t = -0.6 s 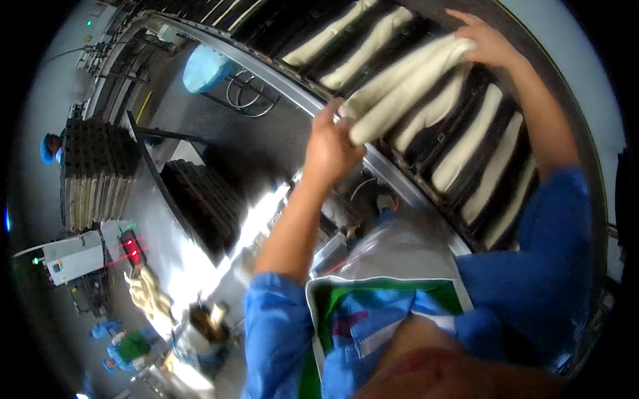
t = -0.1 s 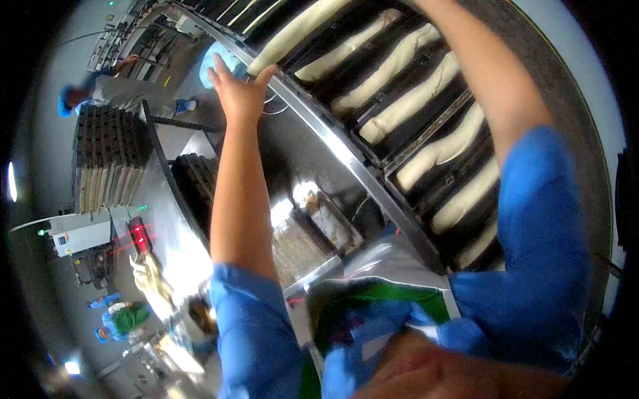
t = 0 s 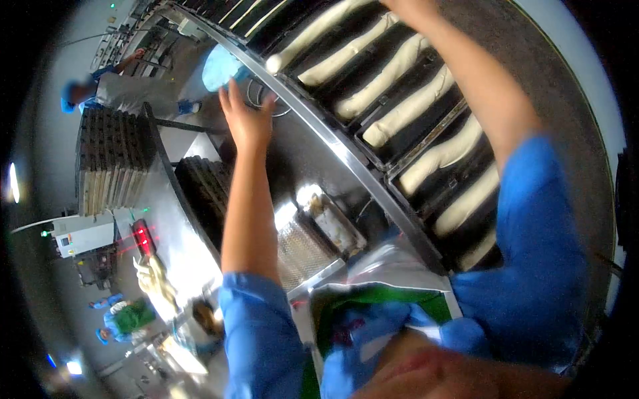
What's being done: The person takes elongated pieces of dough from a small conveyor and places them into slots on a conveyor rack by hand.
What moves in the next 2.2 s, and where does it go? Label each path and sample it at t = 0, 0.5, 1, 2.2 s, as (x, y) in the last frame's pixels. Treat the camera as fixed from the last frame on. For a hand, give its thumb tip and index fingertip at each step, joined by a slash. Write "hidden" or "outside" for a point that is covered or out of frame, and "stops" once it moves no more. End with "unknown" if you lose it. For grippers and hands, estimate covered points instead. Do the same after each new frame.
long pale dough piece: hidden (231, 301) (231, 301) (266, 281)
left hand: (270, 100)/(230, 80) (284, 237)/(270, 226) (278, 264)/(269, 257) (262, 299)/(249, 285)
right hand: outside (415, 140)/(411, 127) (348, 94)/(336, 80) (302, 252)/(289, 248)

